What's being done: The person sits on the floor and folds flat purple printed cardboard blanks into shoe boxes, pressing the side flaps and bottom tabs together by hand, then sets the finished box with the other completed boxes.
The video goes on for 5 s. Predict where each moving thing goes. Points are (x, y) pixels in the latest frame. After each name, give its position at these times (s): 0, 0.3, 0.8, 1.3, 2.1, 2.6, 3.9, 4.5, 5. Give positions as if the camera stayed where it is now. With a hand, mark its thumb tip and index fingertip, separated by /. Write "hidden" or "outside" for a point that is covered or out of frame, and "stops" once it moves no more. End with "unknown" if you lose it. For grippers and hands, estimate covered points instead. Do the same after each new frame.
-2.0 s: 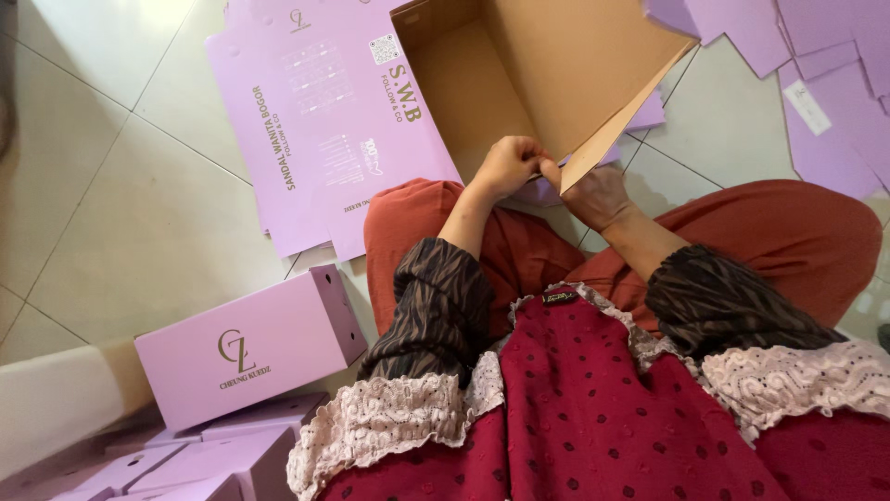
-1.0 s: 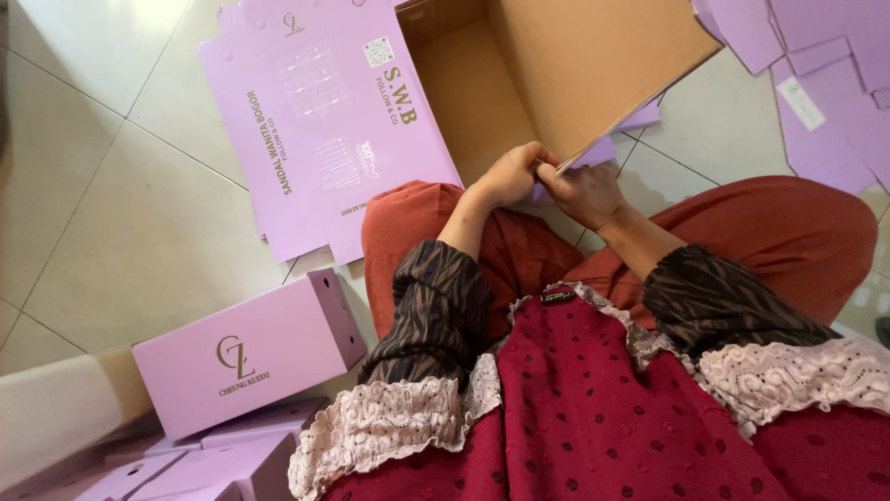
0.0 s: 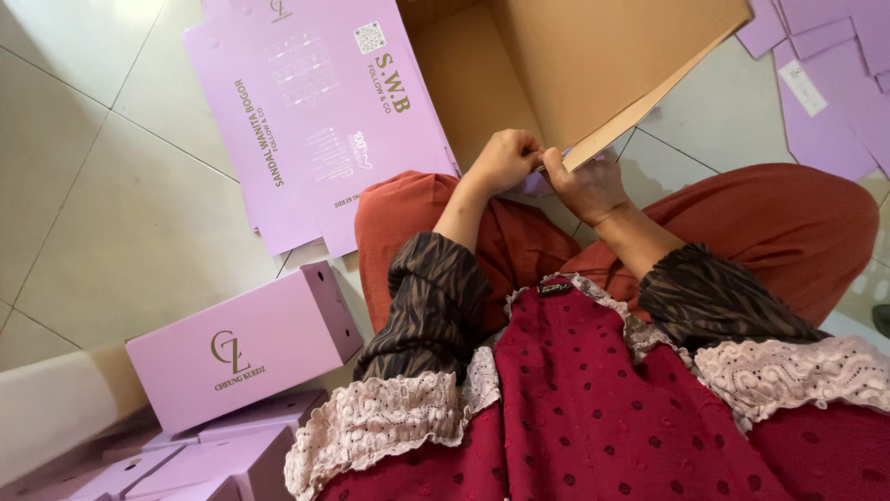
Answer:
purple cardboard shoe box with brown interior: (535, 72) (532, 74) (520, 79) (529, 74) (521, 71) (520, 65) (553, 45) (535, 50) (552, 47)
left hand: (543, 155)/(539, 153) (537, 153)/(538, 151) (538, 148)/(535, 146) (543, 147)/(539, 147) (533, 154)/(539, 148) (526, 154)/(534, 147) (486, 117)/(464, 97) (378, 66)/(330, 38) (434, 61)/(420, 10)
right hand: (553, 156)/(559, 162) (558, 158)/(561, 164) (561, 153)/(561, 159) (554, 157)/(556, 163) (561, 161)/(551, 155) (558, 162)/(542, 131) (588, 110)/(586, 111) (626, 78)/(623, 56) (625, 57)/(622, 42)

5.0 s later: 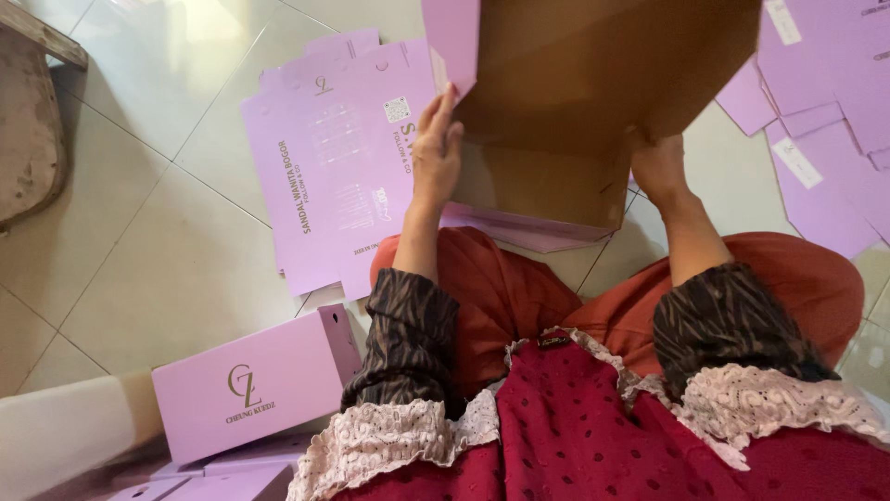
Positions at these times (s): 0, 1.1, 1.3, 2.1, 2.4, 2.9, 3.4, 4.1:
purple cardboard shoe box with brown interior: (563, 118) (553, 186) (553, 193) (553, 202) (561, 199) (565, 200) (568, 202) (566, 195)
left hand: (455, 127)/(444, 85) (427, 192)/(420, 157) (429, 214)/(416, 180) (457, 254)/(429, 119) (460, 266)/(456, 154) (472, 215)/(475, 149) (447, 191)/(469, 143) (449, 138)/(354, 28)
right hand: (632, 128)/(629, 115) (688, 148)/(691, 117) (750, 138)/(739, 102) (717, 187)/(752, 26) (709, 224)/(692, 121) (706, 224)/(684, 126) (702, 210)/(688, 123) (687, 177)/(692, 91)

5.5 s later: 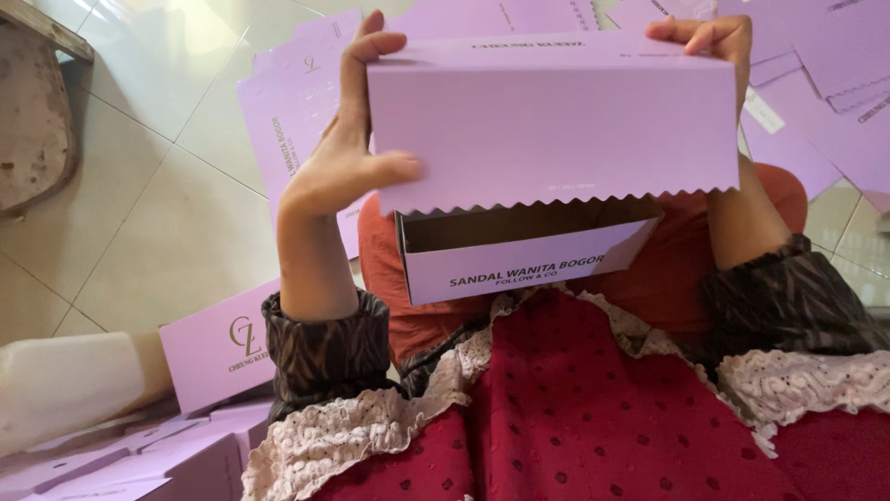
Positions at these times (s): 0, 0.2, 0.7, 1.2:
left hand: (411, 162)/(394, 49) (432, 152)/(396, 64) (433, 144)/(398, 90) (405, 132)/(392, 121)
right hand: (677, 52)/(696, 46) (648, 81)/(686, 56) (662, 140)/(652, 54) (665, 90)/(658, 66)

